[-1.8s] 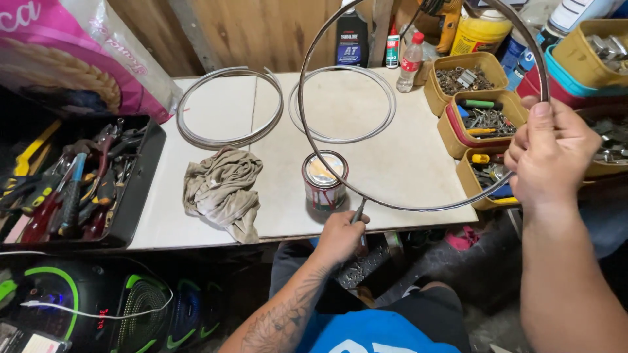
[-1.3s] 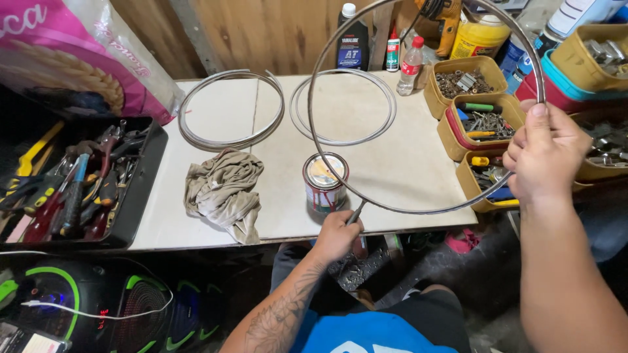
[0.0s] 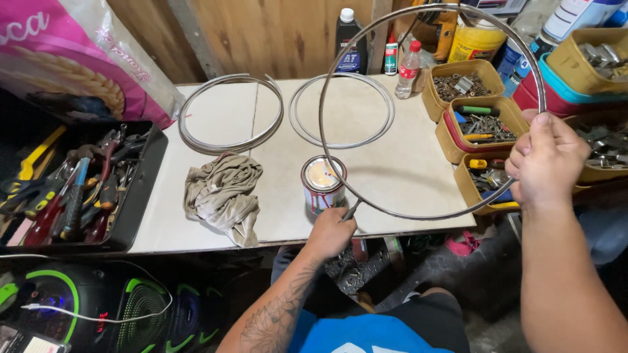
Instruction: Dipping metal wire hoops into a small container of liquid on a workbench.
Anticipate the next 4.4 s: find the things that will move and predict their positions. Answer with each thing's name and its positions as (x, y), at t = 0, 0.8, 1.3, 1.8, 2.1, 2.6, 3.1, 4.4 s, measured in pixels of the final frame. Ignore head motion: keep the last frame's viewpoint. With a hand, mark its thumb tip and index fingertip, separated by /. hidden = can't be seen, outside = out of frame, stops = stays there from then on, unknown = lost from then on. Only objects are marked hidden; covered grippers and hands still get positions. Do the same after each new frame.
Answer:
large dark metal wire hoop: (433, 112) (427, 114) (426, 117) (427, 117) (428, 120) (429, 126) stops
slim gray metal hand tool: (351, 211) (345, 211) (343, 213) (343, 211) (344, 212) (344, 215) (344, 211) (337, 210)
left hand: (349, 223)/(344, 232) (344, 223)/(341, 232) (343, 225)/(352, 221) (344, 222)/(342, 232) (346, 223)/(341, 234) (343, 228)/(349, 229) (343, 223)/(340, 232) (338, 220)/(338, 228)

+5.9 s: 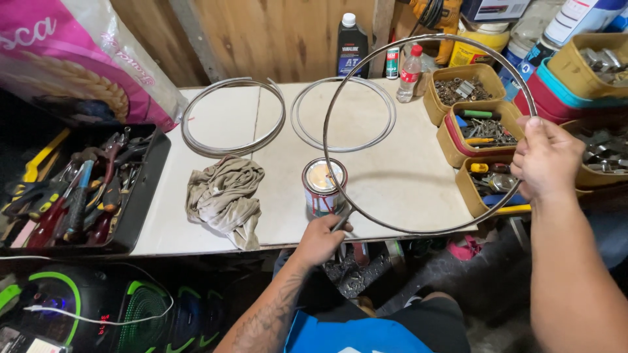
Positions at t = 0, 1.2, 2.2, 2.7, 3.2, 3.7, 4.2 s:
large dark metal wire hoop: (431, 133) (431, 134) (433, 136) (434, 132) (444, 134) (423, 112) (428, 115)
slim gray metal hand tool: (342, 221) (349, 225) (351, 225) (347, 217) (361, 229) (359, 226) (351, 221)
left hand: (339, 234)/(351, 230) (350, 237)/(344, 247) (353, 238)/(352, 242) (344, 231)/(355, 232) (363, 246)/(371, 239) (358, 241)/(370, 237) (348, 234)/(358, 232)
right hand: (533, 118)/(518, 123) (534, 121)/(518, 126) (535, 128)/(518, 132) (537, 119)/(523, 117) (553, 162)/(537, 146) (524, 119)/(510, 97) (531, 117)/(520, 113)

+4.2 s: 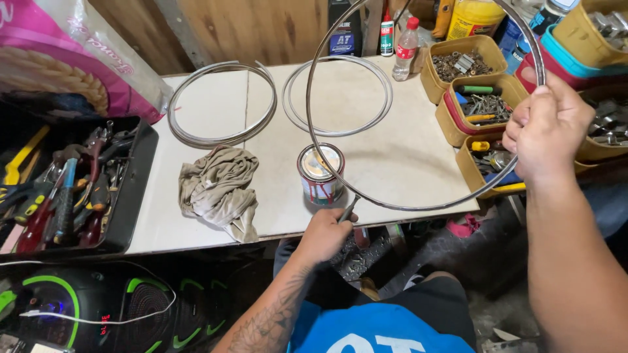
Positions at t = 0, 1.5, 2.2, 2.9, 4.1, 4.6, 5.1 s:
large dark metal wire hoop: (427, 94) (429, 99) (427, 98) (426, 100) (415, 93) stops
left hand: (347, 223)/(357, 220) (348, 225)/(359, 219) (345, 218)/(336, 226) (348, 220)/(341, 226) (362, 225)/(364, 228) (350, 218)/(343, 227) (344, 218)/(354, 214)
right hand: (539, 91)/(527, 87) (541, 96)/(530, 87) (543, 93)/(530, 85) (541, 90)/(525, 86) (526, 96)/(518, 82) stops

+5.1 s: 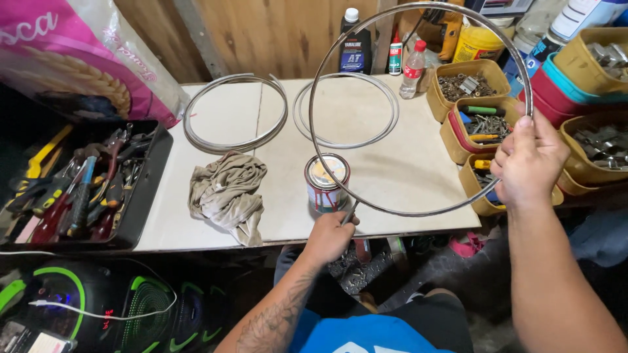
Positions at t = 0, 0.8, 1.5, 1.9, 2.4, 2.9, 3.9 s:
slim gray metal hand tool: (349, 213) (346, 211) (344, 210) (344, 211) (343, 207) (341, 210) (337, 207)
left hand: (349, 225)/(358, 223) (345, 224)/(354, 219) (343, 222)/(353, 219) (342, 226)/(351, 226) (343, 221)/(348, 229) (340, 222)/(350, 215) (340, 215)/(341, 227)

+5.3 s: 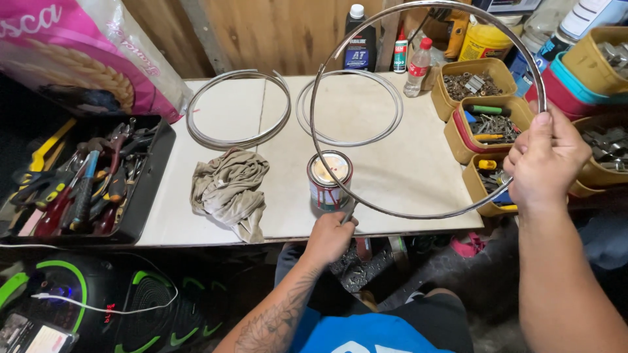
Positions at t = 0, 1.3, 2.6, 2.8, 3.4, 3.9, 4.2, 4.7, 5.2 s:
large dark metal wire hoop: (428, 110) (428, 113) (432, 116) (432, 116) (436, 121) stops
slim gray metal hand tool: (348, 211) (340, 206) (337, 207) (337, 204) (342, 210) (341, 207) (339, 207) (339, 202) (352, 215)
left hand: (354, 221)/(351, 235) (340, 216)/(345, 221) (337, 217)/(344, 219) (335, 217)/(338, 224) (339, 223)/(349, 217) (341, 216)/(337, 225) (336, 221)/(346, 218) (344, 210)/(342, 221) (356, 225)/(355, 232)
right hand: (543, 114)/(529, 106) (542, 111)/(529, 128) (545, 110)/(533, 124) (546, 109)/(534, 126) (549, 103)/(538, 111) (549, 102)/(540, 121) (550, 102)/(539, 112) (552, 100)/(542, 121) (551, 114)/(546, 105)

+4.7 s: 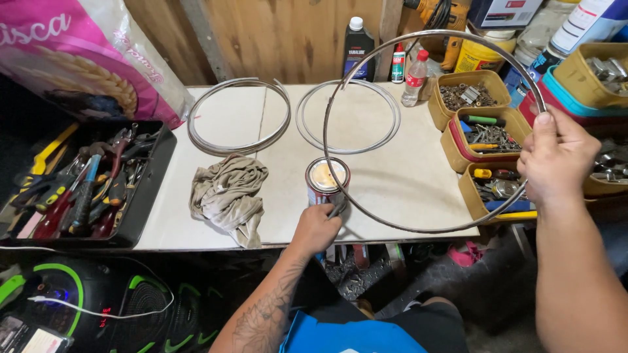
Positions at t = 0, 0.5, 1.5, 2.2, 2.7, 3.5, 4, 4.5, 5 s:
large dark metal wire hoop: (435, 131) (436, 132) (419, 118) (424, 119) (425, 121) (428, 121) (430, 124) stops
slim gray metal hand tool: (338, 208) (350, 221) (338, 215) (338, 211) (337, 214) (338, 213) (339, 210) stops
left hand: (342, 215)/(340, 227) (354, 230)/(353, 238) (339, 224)/(346, 226) (338, 222)/(341, 231) (336, 226)/(347, 216) (336, 225)/(347, 214) (339, 223)/(340, 231) (336, 224)/(349, 218) (343, 216)/(338, 226)
right hand: (543, 111)/(533, 131) (542, 125)/(537, 116) (528, 107)/(515, 133) (533, 107)/(514, 112) (531, 105)/(516, 106) (535, 104)/(518, 105) (536, 106)/(521, 107) stops

